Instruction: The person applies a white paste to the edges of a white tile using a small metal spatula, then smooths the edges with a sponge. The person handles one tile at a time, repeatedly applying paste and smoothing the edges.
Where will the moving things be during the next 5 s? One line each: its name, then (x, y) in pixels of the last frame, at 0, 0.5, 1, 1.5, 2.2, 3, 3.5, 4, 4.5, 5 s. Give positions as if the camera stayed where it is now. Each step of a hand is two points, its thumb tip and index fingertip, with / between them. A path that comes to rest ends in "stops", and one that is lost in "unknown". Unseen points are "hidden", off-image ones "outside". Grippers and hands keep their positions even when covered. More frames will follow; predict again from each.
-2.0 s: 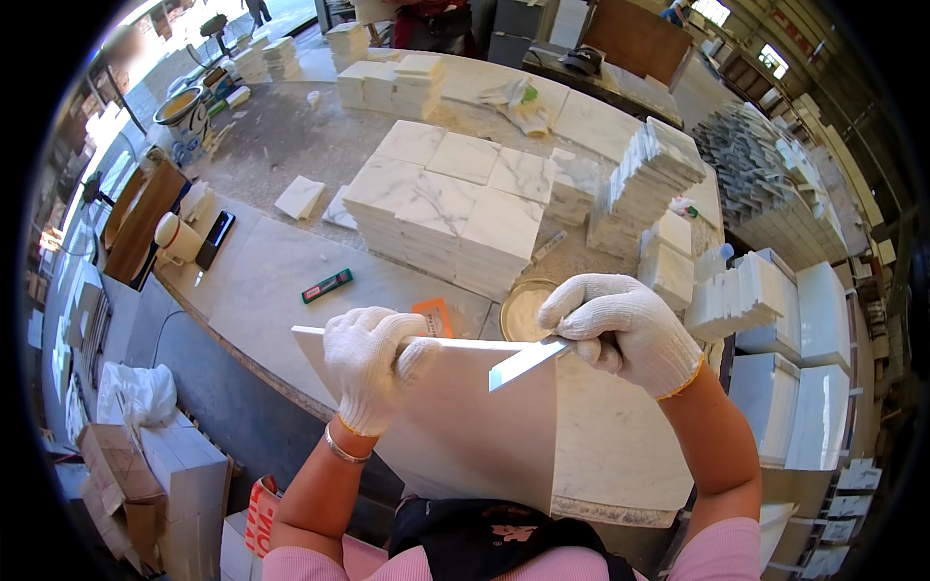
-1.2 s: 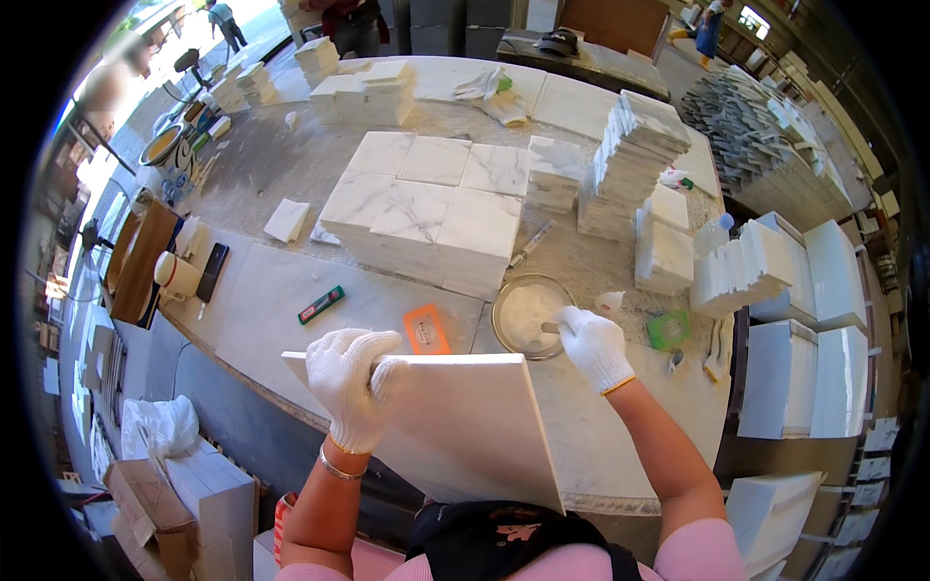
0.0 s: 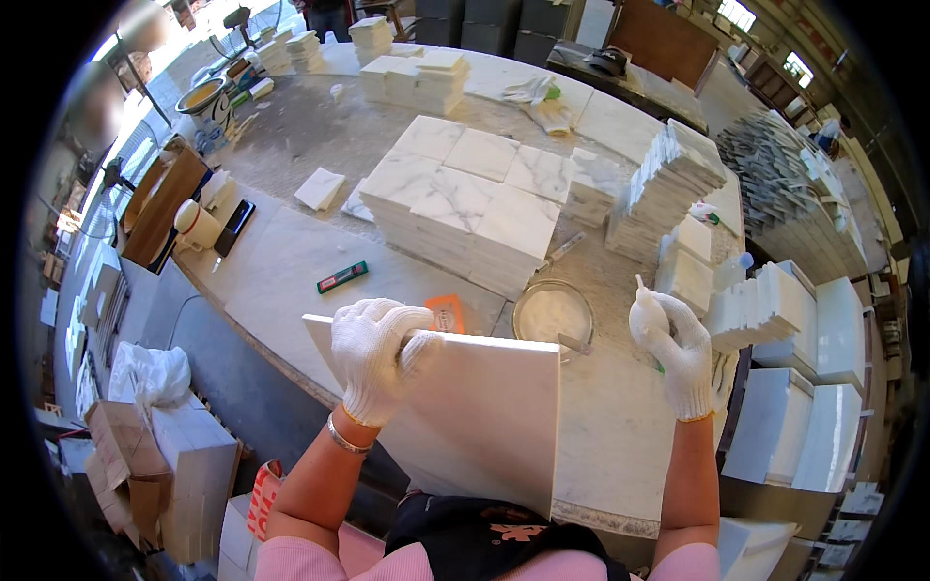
small white squeeze bottle: (648, 312) (634, 357) (632, 362) (631, 363) (633, 359) (631, 321) (623, 316) stops
right hand: (645, 324)/(646, 300) (648, 388)/(642, 335) (633, 388)/(639, 340) (632, 389)/(639, 340) (640, 382)/(641, 337) (626, 322)/(633, 312) (641, 337)/(647, 320) (578, 347)/(585, 341) (600, 341)/(598, 331) (589, 341)/(585, 333)

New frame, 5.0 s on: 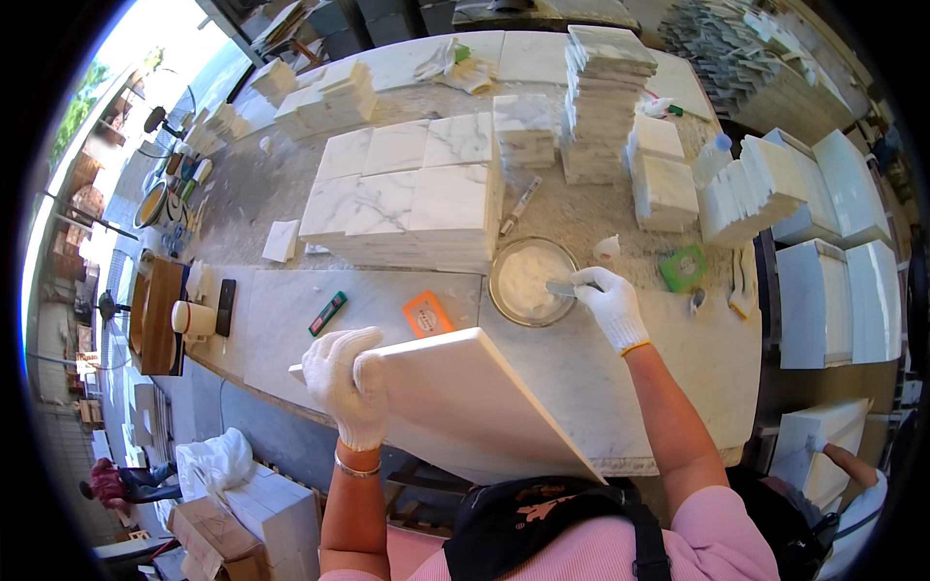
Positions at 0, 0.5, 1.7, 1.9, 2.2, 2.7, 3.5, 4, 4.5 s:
large white marble tile: (453, 408) (442, 415) stops
small flat metal spatula: (570, 289) (579, 268) (563, 302) (567, 300) (563, 305) (561, 297) (491, 304) (503, 281) (594, 330)
left hand: (378, 351)/(373, 341) (384, 347)/(379, 341) (390, 341)/(380, 342) stops
right hand: (580, 288)/(574, 281) (610, 271)/(601, 257) (599, 314)/(583, 295) (602, 311)/(588, 294) (597, 323)/(587, 305) (605, 307)/(593, 287) (508, 278)/(489, 275) (526, 262)/(506, 255) (631, 350)/(619, 312)

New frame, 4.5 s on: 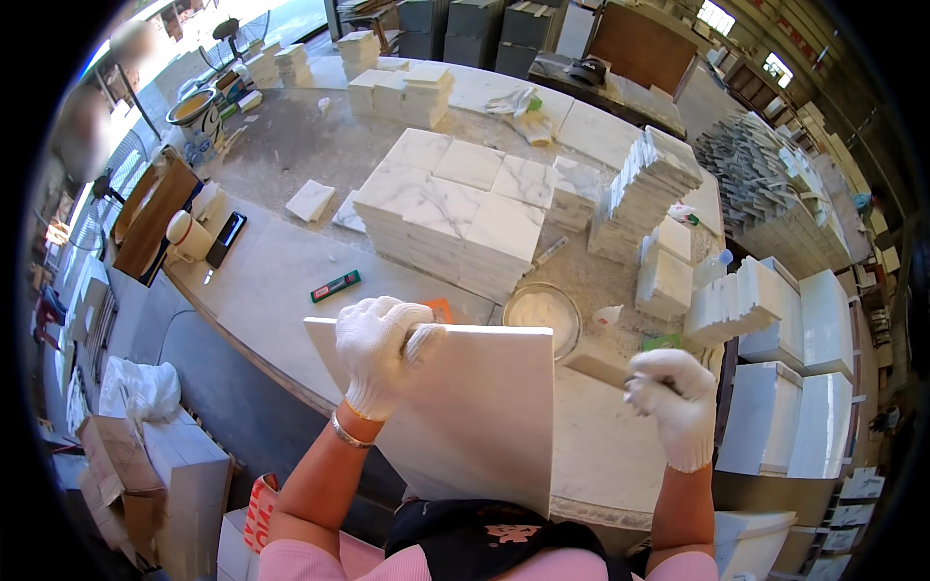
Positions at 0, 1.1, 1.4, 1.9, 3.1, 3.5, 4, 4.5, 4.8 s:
large white marble tile: (459, 407) (438, 398) (438, 383) (473, 394) (597, 470) (587, 461) (594, 474) (595, 463) (592, 456)
small flat metal spatula: (603, 369) (479, 435) (476, 430) (545, 472) (626, 539) (626, 522) (618, 527) (686, 551) (671, 531)
left hand: (442, 320)/(425, 325) (335, 449)/(346, 445) (391, 447)/(407, 449) (371, 458)/(391, 443) (610, 428)/(573, 420) (609, 400)/(573, 393) (619, 414)/(610, 397) (640, 453)/(657, 424) unknown
right hand: (636, 386)/(636, 355) (502, 439)/(505, 428) (501, 435)/(503, 425) (562, 480)/(570, 468) (626, 549)/(619, 547) (628, 532)/(619, 531) (623, 537)/(613, 536) (686, 552)/(682, 549) (673, 542)/(675, 531)

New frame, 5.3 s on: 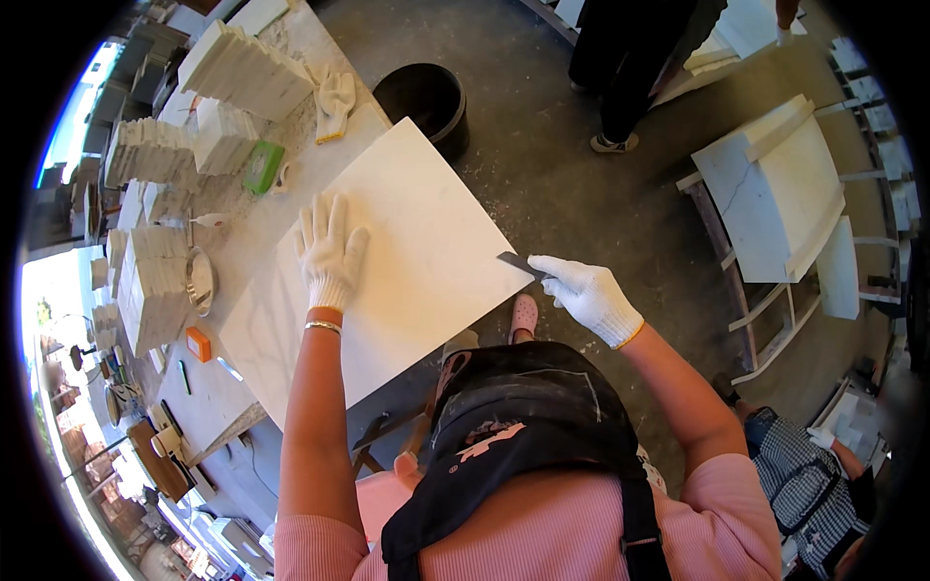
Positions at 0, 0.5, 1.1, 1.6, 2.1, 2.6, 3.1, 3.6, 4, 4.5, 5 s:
large white marble tile: (378, 270) (378, 270) (378, 270) (378, 270) (378, 270) (381, 263) (378, 257) (380, 270) (335, 289) (300, 215) (299, 209)
small flat metal spatula: (522, 264) (517, 264) (483, 295) (553, 287) (435, 306) (452, 335) (457, 283) (455, 293) (414, 308) (392, 130) (407, 2)
right hand: (545, 289)/(531, 265) (543, 282)/(531, 264) (509, 310)/(497, 295) (560, 317)/(562, 287) (438, 345)/(457, 300) (449, 367)/(453, 347) (449, 307)/(448, 304) (454, 319)/(450, 319) (423, 344)/(424, 349) (387, 208)/(373, 195) outside

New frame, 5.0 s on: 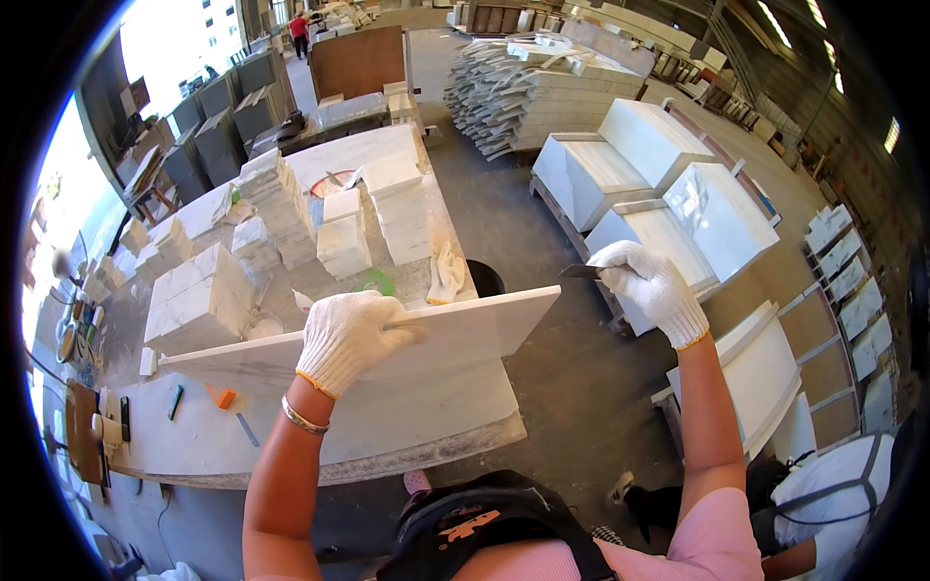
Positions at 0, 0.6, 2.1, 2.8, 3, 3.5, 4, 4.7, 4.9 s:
small flat metal spatula: (584, 272) (504, 290) (513, 311) (526, 285) stops
right hand: (604, 274)/(602, 270) (529, 278)/(504, 274) (534, 285)/(513, 289) (560, 286)/(529, 269) (561, 286)/(532, 269) (566, 283)/(539, 265) stops

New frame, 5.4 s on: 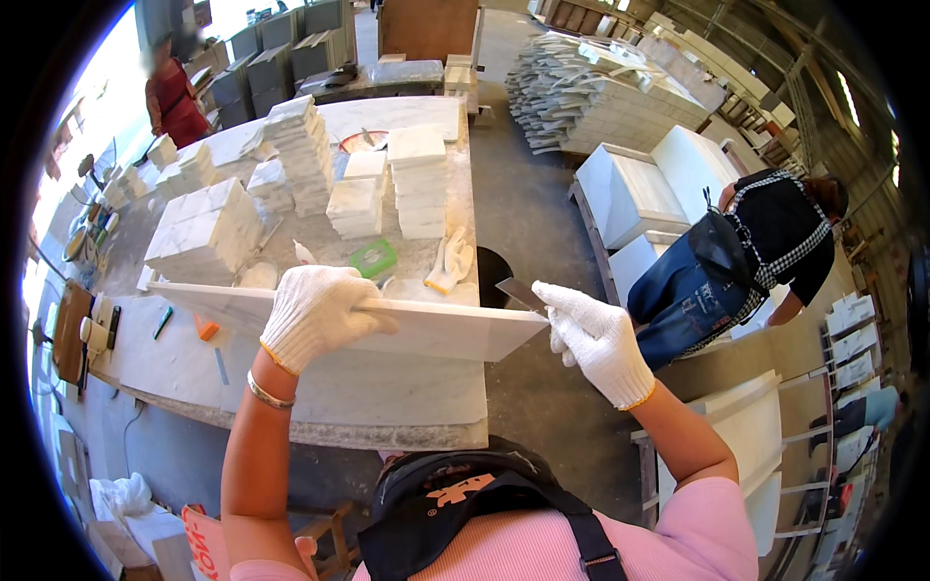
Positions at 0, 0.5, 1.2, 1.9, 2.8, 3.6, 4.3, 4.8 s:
small flat metal spatula: (523, 295) (564, 279) (475, 331) (521, 317) (542, 273) (532, 295) (536, 298) (568, 347)
right hand: (548, 323)/(530, 293) (588, 312)/(576, 282) (514, 352)/(501, 316) (548, 306)/(529, 300) (576, 282)/(562, 267) (566, 295)/(549, 285) (559, 327)/(555, 288) (584, 375)/(577, 350)

